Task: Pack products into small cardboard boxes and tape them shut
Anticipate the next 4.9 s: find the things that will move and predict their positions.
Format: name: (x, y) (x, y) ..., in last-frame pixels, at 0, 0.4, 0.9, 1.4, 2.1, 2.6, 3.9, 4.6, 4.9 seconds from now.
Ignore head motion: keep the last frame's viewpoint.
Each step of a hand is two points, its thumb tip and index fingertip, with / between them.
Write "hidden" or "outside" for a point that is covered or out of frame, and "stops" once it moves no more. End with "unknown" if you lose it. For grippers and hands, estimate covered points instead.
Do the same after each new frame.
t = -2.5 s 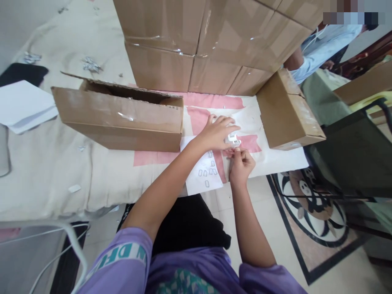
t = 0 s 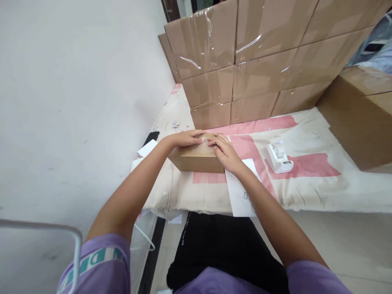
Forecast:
white label sheet: (243, 189) (243, 189) (243, 189) (247, 187) (246, 180) stops
left hand: (207, 142)/(210, 135) (205, 144)/(208, 135) (201, 154)/(206, 135) (200, 133)/(205, 134) (251, 197)/(250, 184) (250, 194)/(244, 187) (246, 195)/(241, 189) stops
right hand: (216, 148)/(208, 147) (216, 149)/(208, 146) (216, 149)/(208, 146) (254, 175)/(254, 167) (262, 178)/(257, 170) stops

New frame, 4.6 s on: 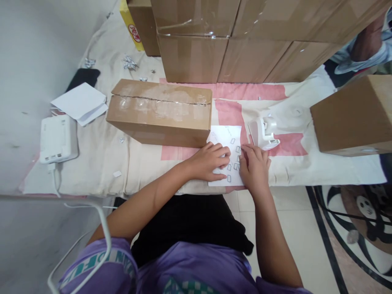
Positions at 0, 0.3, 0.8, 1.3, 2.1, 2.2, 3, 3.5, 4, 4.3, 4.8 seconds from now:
white label sheet: (225, 156) (225, 156) (225, 155) (226, 155) (228, 154) (228, 154) (228, 150) (226, 154) (233, 149) stops
small white sticker label: hidden hidden hidden hidden hidden hidden (242, 145) (228, 147) (213, 124) (206, 131) (206, 132)
left hand: (226, 176)/(220, 169) (225, 176)/(222, 167) (225, 175)/(220, 169) (221, 165)/(223, 166) (221, 164)/(224, 166) (221, 164)/(224, 166) (222, 157)/(228, 158) (220, 154)/(231, 150) (135, 113)/(143, 106) (127, 113)/(135, 114) (129, 111)/(137, 111)
right hand: (243, 156)/(239, 147) (243, 156)/(239, 147) (243, 156)/(240, 147) (243, 156)/(240, 147) (243, 156)/(240, 147) (243, 155)/(240, 147) (252, 148)/(239, 141) (229, 152)/(223, 152) (214, 123)/(215, 129) (207, 133)/(209, 138) (206, 132)/(210, 138)

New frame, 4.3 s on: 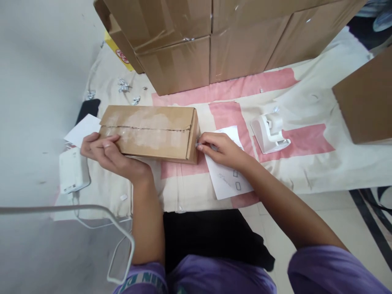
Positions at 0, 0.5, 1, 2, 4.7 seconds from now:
small brown cardboard box: (151, 133) (152, 133) (156, 141) (157, 141) outside
small white sticker label: (198, 145) (198, 145) (199, 162) (199, 159) hidden
left hand: (111, 145)/(120, 144) (113, 142)/(121, 140) (114, 144)/(121, 143) (113, 144)/(122, 142) (184, 144)/(177, 132)
right hand: (199, 147)/(203, 152) (198, 147)/(203, 151) (196, 161)/(196, 146) (198, 173)/(194, 132) outside

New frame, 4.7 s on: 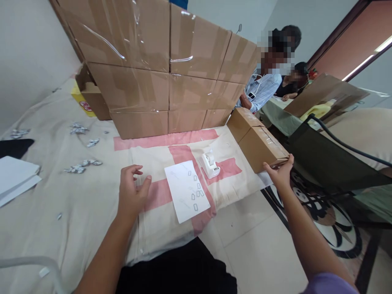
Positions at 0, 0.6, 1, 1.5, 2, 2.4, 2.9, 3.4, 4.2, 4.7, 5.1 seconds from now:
small brown cardboard box: (262, 145) (252, 132) stops
small brown cardboard box: (96, 95) (96, 95) (96, 95) (98, 88) outside (115, 193) (119, 205) (121, 216) (128, 212) (127, 218) (128, 207)
yellow snack box: (82, 100) (82, 100) (82, 100) (77, 95) (106, 151) (144, 228) (154, 247) outside (114, 222) (127, 204) (130, 208)
left hand: (149, 176)/(143, 167) (151, 173)/(147, 169) (93, 150)/(107, 154) (51, 78)/(74, 89) unknown
right hand: (262, 165)/(290, 154) (253, 147)/(275, 137) (208, 134)/(215, 121) (65, 84)/(79, 84) outside (152, 201)/(171, 205) (151, 223)/(140, 211) (173, 200)/(175, 204) (175, 236)/(170, 246) (177, 234)/(172, 243) (173, 227)/(169, 231)

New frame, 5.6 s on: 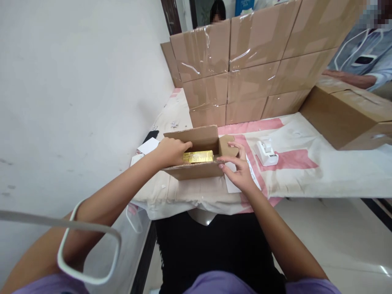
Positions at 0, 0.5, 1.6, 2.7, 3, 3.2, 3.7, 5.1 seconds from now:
small brown cardboard box: (195, 154) (188, 157) (191, 152) (189, 149) stops
yellow snack box: (196, 157) (188, 154) hidden hidden hidden hidden hidden hidden
left hand: (190, 162)/(188, 151) (151, 139)/(158, 140) (189, 157)/(185, 143) unknown
right hand: (220, 163)/(217, 159) (206, 160)/(205, 148) (233, 147)/(229, 140) (278, 147)/(277, 148) (279, 148)/(280, 148) (281, 147)/(283, 148) (285, 146)/(291, 149) (274, 158)/(277, 168)

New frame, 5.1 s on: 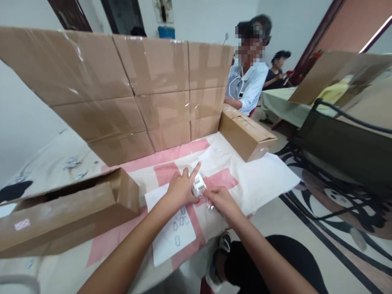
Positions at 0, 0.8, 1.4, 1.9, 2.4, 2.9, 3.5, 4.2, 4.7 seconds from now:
strip of clear tape: (206, 194) (203, 192) (204, 194) (202, 194) (201, 188) (212, 193) (193, 180) (165, 207) (141, 232)
left hand: (197, 200)/(200, 163) (196, 199)/(199, 164) (197, 200)/(199, 165) (195, 199)/(199, 165) (195, 186)/(204, 174) (211, 190)/(208, 196) (188, 179)/(189, 183) unknown
right hand: (202, 189)/(207, 201) (203, 191)/(205, 197) (202, 190)/(203, 199) (203, 193)/(202, 200) (205, 191)/(200, 192) (213, 200)/(208, 203) (214, 194)/(214, 198) (154, 274)/(149, 239) (157, 244)/(158, 266)

